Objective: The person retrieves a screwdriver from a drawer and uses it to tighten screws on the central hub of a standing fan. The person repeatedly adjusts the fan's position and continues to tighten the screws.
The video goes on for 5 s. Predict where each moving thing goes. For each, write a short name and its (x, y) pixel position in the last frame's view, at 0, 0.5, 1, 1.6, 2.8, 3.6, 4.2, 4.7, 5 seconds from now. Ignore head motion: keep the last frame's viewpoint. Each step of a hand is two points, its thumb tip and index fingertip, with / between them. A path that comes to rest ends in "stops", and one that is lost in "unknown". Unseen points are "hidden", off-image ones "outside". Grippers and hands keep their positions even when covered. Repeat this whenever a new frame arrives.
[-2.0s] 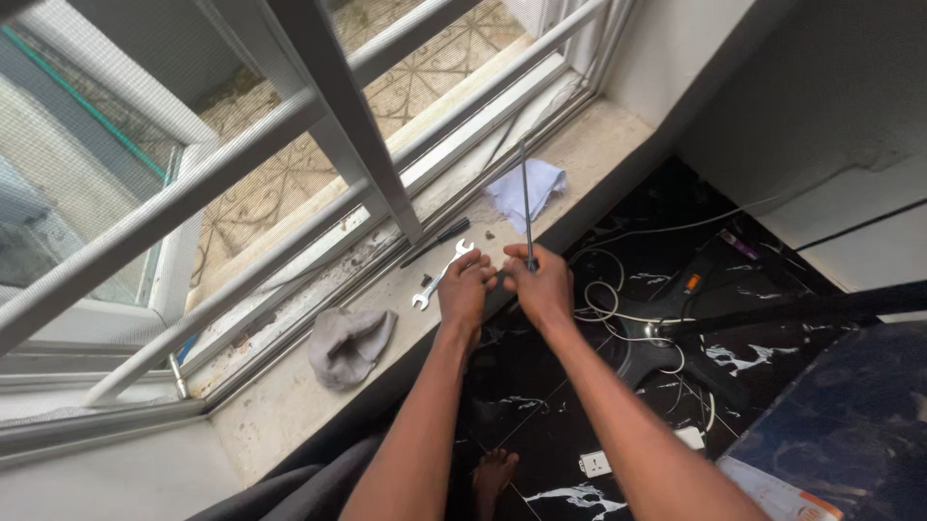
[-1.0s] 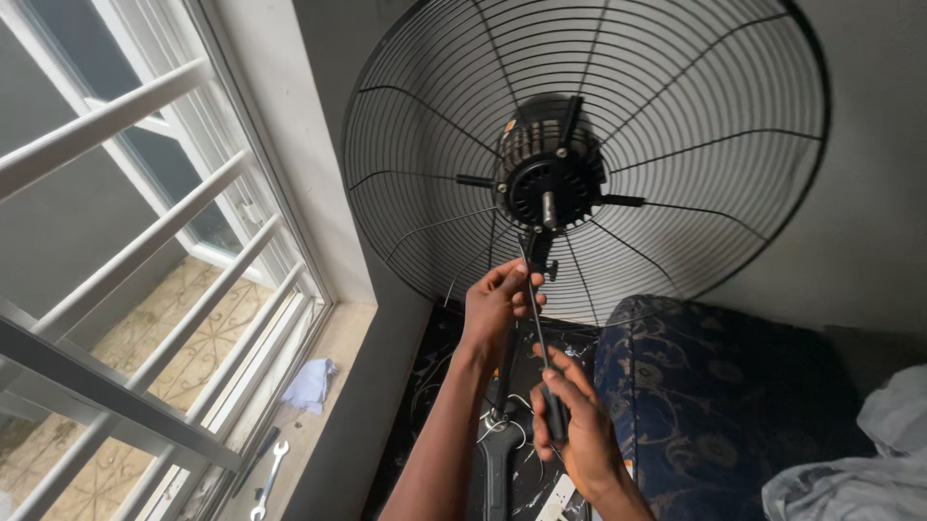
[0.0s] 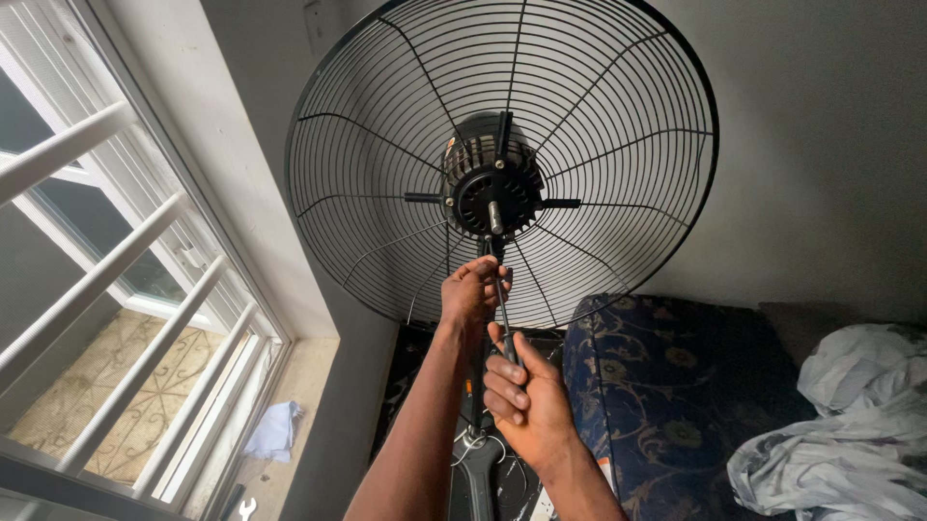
long screwdriver with black and grey handle: (505, 324) (506, 316) (502, 287) (507, 288) (499, 290) (482, 288) (501, 277) (493, 285) (485, 284)
black standing fan with wire guard: (494, 192) (494, 192) (494, 192) (494, 192) (494, 192) (489, 179) (501, 173) stops
left hand: (487, 264)/(494, 263) (447, 243)/(451, 243) (507, 260)/(516, 267) (506, 251)/(525, 265) (506, 249)/(513, 260) (328, 216)/(307, 216) (344, 220)/(346, 216) (356, 242)/(360, 239) (404, 279)/(401, 273)
right hand: (521, 336)/(494, 333) (519, 326)/(493, 325) (517, 303)/(516, 329) (525, 308)/(516, 319) (499, 309)/(488, 316) (495, 302)/(474, 292) (492, 294)/(501, 285) (493, 306)/(491, 291) (491, 306)/(482, 290)

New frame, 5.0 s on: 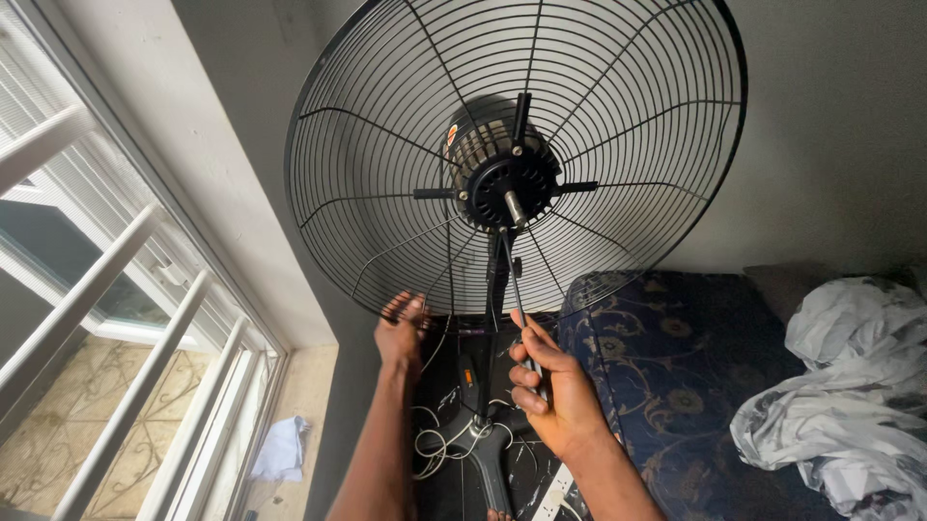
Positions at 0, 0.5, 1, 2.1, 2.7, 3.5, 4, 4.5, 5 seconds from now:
long screwdriver with black and grey handle: (520, 307) (528, 300) (548, 318) (538, 304) (533, 301) (532, 302) (537, 288) (521, 276) (516, 275)
black standing fan with wire guard: (505, 184) (509, 185) (518, 190) (521, 189) (520, 186) (564, 189) (564, 189) (546, 191) (537, 187)
left hand: (416, 302)/(411, 296) (427, 315)/(423, 304) (436, 316)/(432, 307) (433, 315)/(431, 306) (430, 313)/(439, 329) (496, 222)/(511, 219) (490, 200)/(496, 220) (557, 191)/(577, 224) (546, 194)/(548, 221)
right hand: (532, 331)/(515, 313) (527, 324)/(532, 305) (558, 333)/(542, 323) (535, 325)/(533, 323) (528, 337)/(531, 313) (536, 312)/(522, 291) (556, 307)/(532, 293) (531, 336)/(522, 346) (539, 334)/(519, 334)

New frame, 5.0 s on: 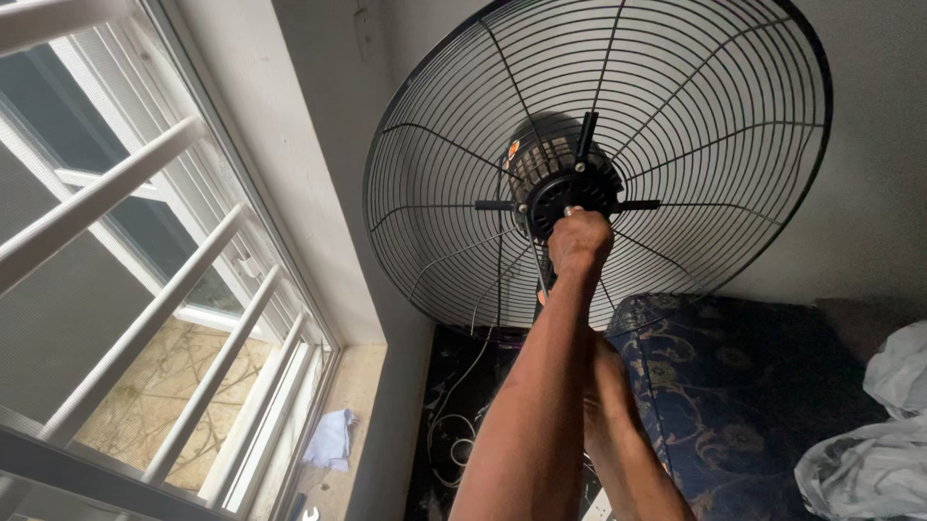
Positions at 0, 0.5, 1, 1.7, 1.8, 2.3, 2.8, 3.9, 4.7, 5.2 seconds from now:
long screwdriver with black and grey handle: (546, 278) hidden hidden (564, 289) (562, 285) (560, 276) (555, 265) (567, 298) (565, 277) (568, 290)
black standing fan with wire guard: (568, 197) (574, 196) (570, 185) (591, 184) stops
left hand: (577, 205)/(579, 232) (590, 218)/(585, 229) (593, 189)/(563, 213) (565, 276)/(572, 271) (545, 275)/(549, 268) (509, 233)/(529, 242) (522, 224)/(547, 230) (541, 212)/(555, 218) (556, 205)/(576, 212) (565, 207)/(587, 210)
right hand: (567, 333)/(548, 333) (579, 318)/(557, 307) (561, 303)/(549, 312) (571, 283)/(546, 278) (569, 286)/(542, 281) (572, 277)/(543, 272) (564, 273)/(540, 268) (577, 299)/(555, 295) (573, 279)/(549, 268) (558, 317)/(554, 299)

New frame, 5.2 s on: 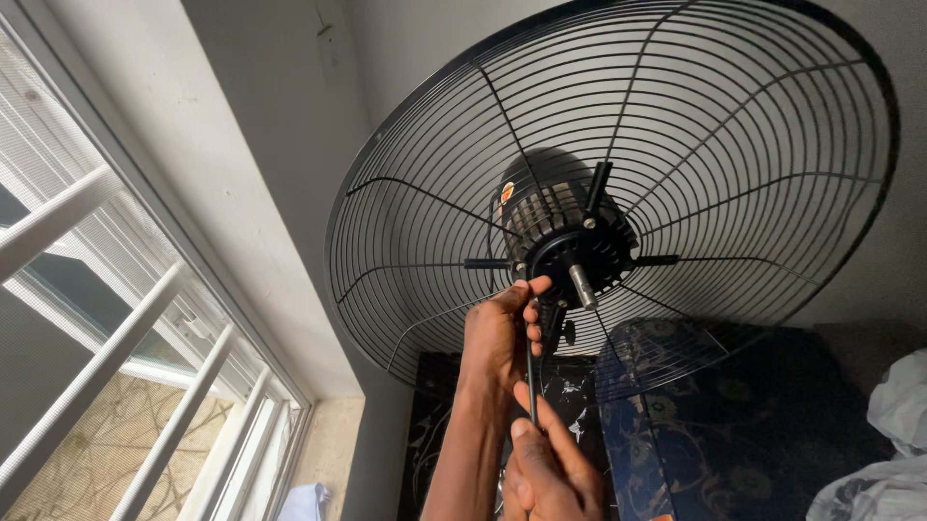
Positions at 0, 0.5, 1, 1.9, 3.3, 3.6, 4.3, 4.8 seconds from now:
long screwdriver with black and grey handle: (532, 391) (535, 405) (530, 394) (539, 395) (552, 392) (552, 382) (554, 351) (556, 347)
black standing fan with wire guard: (569, 252) (569, 252) (569, 252) (569, 252) (469, 288) (463, 287) (475, 274) (481, 262)
left hand: (519, 283)/(546, 283) (504, 292)/(527, 285) (507, 290)/(524, 293) (504, 271)/(537, 292) (443, 300)/(455, 327) (453, 302)/(479, 321) (480, 284)/(504, 302) (484, 271)/(510, 298)
right hand: (521, 430)/(516, 399) (551, 410)/(517, 403) (549, 427)/(508, 399) (531, 433)/(521, 406) (571, 434)/(548, 410) (581, 432)/(551, 386) (585, 381)/(545, 367) (583, 376)/(544, 362)

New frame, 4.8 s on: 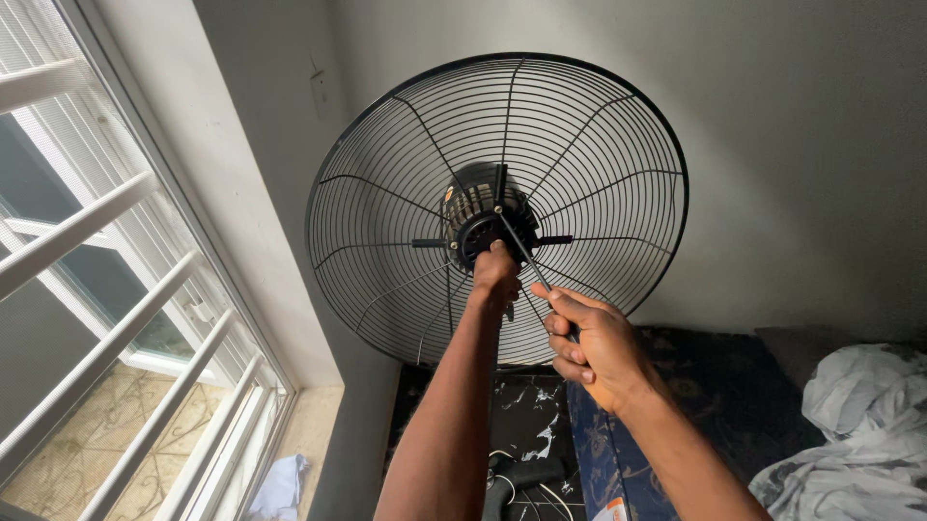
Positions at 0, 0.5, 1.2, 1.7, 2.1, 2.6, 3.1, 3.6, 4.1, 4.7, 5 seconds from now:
long screwdriver with black and grey handle: (540, 275) (536, 268) (536, 260) (532, 253) (533, 243) (544, 232) (547, 238) (546, 262) (546, 259) (531, 248) (532, 258)
black standing fan with wire guard: (492, 230) (494, 229) (504, 219) (502, 217) (496, 215) (497, 214) (502, 214) (507, 213) (512, 208) (505, 217) (503, 226)
left hand: (495, 239)/(515, 263) (499, 235)/(519, 267) (508, 226)/(521, 252) (512, 228)/(515, 250) (501, 224)/(509, 248) (504, 225)/(513, 250) (506, 225)/(524, 247) (510, 222)/(519, 225) (514, 221)/(521, 224) (510, 224)/(512, 233) (513, 236)/(511, 245)
right hand: (557, 292)/(532, 290) (552, 288)/(528, 283) (546, 274)/(525, 269) (530, 261)/(519, 274) (532, 254)/(522, 269) (539, 246)/(543, 268) (546, 251)/(552, 275) (547, 277)/(548, 254) (544, 268)/(537, 276) (533, 259)/(520, 266) (527, 272)/(523, 281)

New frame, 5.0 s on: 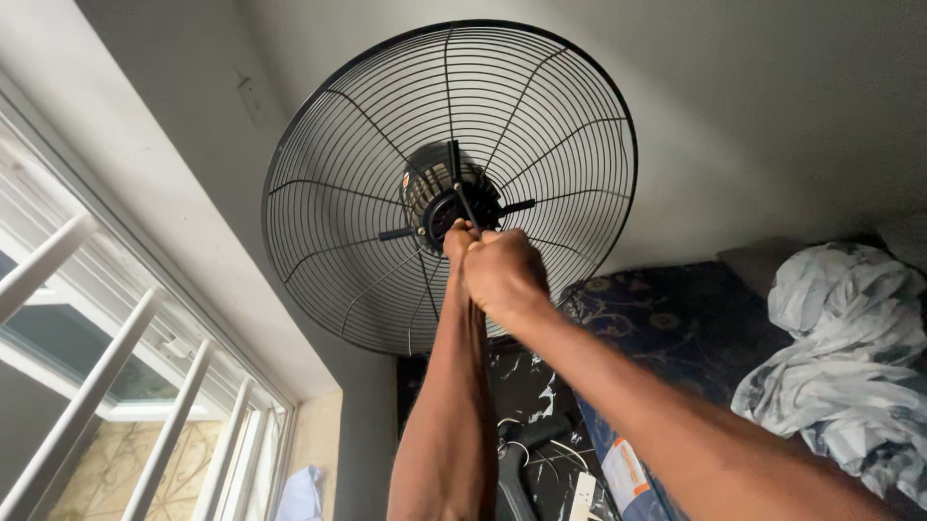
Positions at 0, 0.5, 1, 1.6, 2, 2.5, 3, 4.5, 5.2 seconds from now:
long screwdriver with black and grey handle: (477, 230) (487, 257) (447, 268) (334, 388) (328, 430) (335, 470) (329, 501) (337, 455) (432, 355)
small metal screw: hidden hidden hidden hidden outside outside outside (263, 493) (343, 397)
left hand: (465, 219)/(464, 228) (463, 234)/(467, 240) (425, 258)/(440, 271) (283, 426)/(292, 417) (288, 514)/(300, 501) outside outside (309, 485)/(301, 490) (421, 381)/(402, 364)
right hand: (473, 244)/(471, 255) (481, 269)/(472, 272) (450, 291)/(436, 296) (340, 399)/(328, 403) (331, 442)/(319, 439) (334, 483)/(327, 484) outside/(325, 515) (328, 473)/(321, 467) (427, 382)/(424, 368)

